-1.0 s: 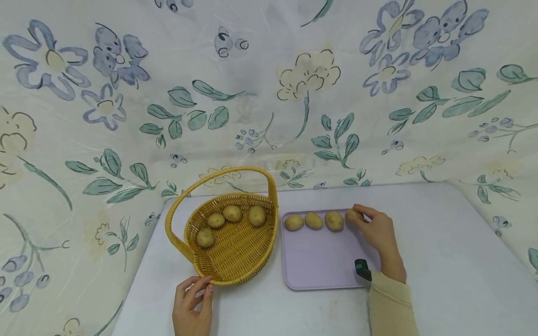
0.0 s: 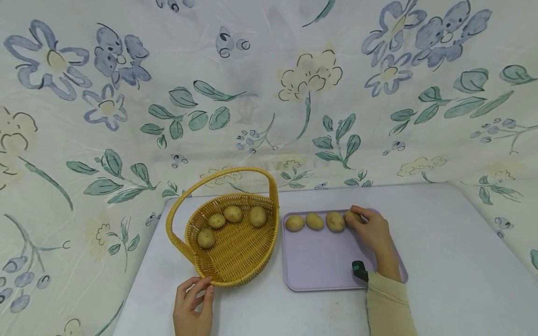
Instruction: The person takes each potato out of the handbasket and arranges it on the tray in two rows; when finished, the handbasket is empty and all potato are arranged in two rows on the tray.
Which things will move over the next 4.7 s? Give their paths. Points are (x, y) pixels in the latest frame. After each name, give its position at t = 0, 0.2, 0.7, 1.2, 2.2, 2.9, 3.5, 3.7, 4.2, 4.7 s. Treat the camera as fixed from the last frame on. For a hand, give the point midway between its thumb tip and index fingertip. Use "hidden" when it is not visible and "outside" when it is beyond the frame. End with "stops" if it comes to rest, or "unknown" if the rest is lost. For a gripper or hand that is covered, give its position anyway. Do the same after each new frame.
potato: (257, 217) (257, 217) (257, 217) (257, 217) (256, 216) (247, 223) (234, 237) (237, 244) stops
right hand: (344, 213) (345, 212) (349, 204) (322, 206) (237, 210) (232, 208) (220, 220) (222, 223) (221, 231) (222, 238)

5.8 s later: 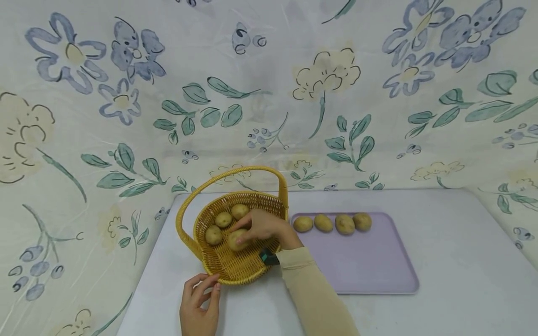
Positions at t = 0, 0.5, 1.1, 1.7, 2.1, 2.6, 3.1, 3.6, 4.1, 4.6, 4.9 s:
potato: (239, 240) (241, 230) (255, 235) (269, 237) (287, 233) (306, 231) (304, 237) stops
right hand: (227, 238) (231, 227) (247, 231) (261, 234) (278, 230) (295, 229) (293, 235) (291, 237) (291, 235) (294, 226) (291, 220)

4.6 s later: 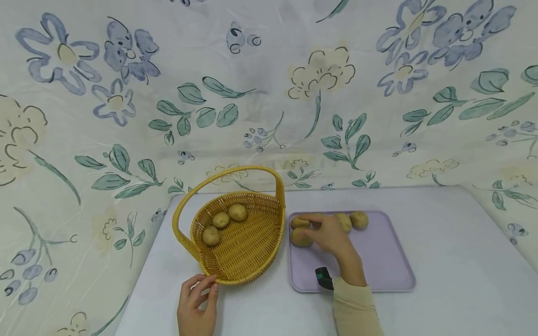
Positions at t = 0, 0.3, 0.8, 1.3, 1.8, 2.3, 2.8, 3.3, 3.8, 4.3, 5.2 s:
potato: (237, 212) (237, 212) (237, 212) (237, 212) (237, 213) (234, 225) (240, 262) stops
right hand: (292, 226) (288, 219) (259, 213) (229, 202) (220, 206) (223, 213) (221, 232) (229, 251) (233, 258) stops

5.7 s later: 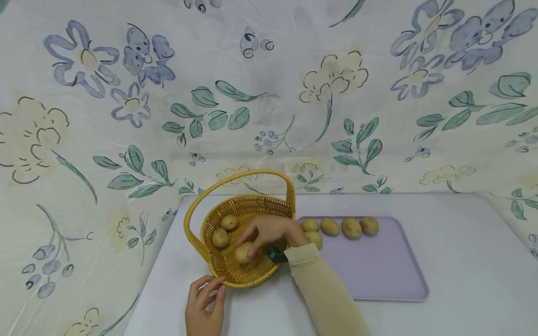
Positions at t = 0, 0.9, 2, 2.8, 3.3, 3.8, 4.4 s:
potato: (245, 253) (263, 246) (309, 244) (336, 241) stops
right hand: (236, 252) (256, 246) (301, 242) (328, 239) (326, 242) (324, 242) (323, 234)

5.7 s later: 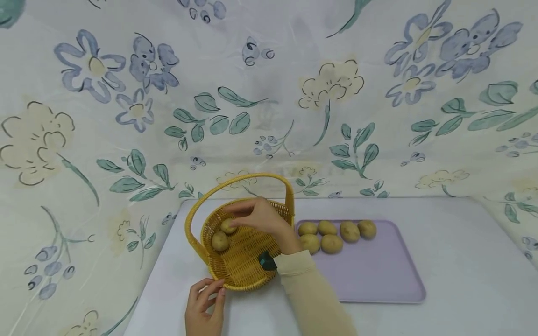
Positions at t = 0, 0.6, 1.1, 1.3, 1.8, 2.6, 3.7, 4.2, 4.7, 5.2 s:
potato: (229, 226) (229, 227) (228, 228) (232, 230) (235, 231) (237, 231) (234, 232) (230, 225) (250, 221) (263, 226)
right hand: (221, 217) (211, 217) (213, 226) (217, 227) (218, 224) (223, 224) (221, 231) (219, 222) (241, 217) (254, 223)

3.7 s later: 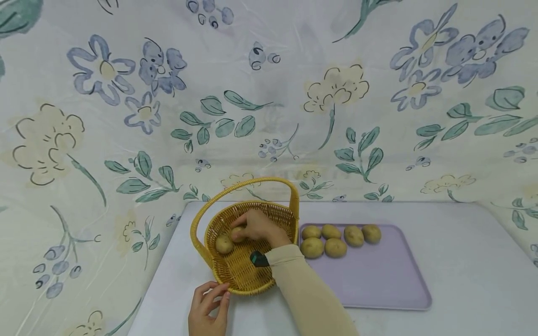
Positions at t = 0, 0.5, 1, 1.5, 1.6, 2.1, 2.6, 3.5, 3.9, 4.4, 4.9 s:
potato: (238, 234) (234, 227) (254, 223) (267, 228) (269, 229) (276, 236) (293, 234) (340, 237) (355, 242) (359, 246) (361, 251)
right hand: (225, 233) (223, 224) (245, 219) (258, 225) (261, 227) (268, 234) (286, 233) (334, 234) (348, 239) (351, 243) (351, 247)

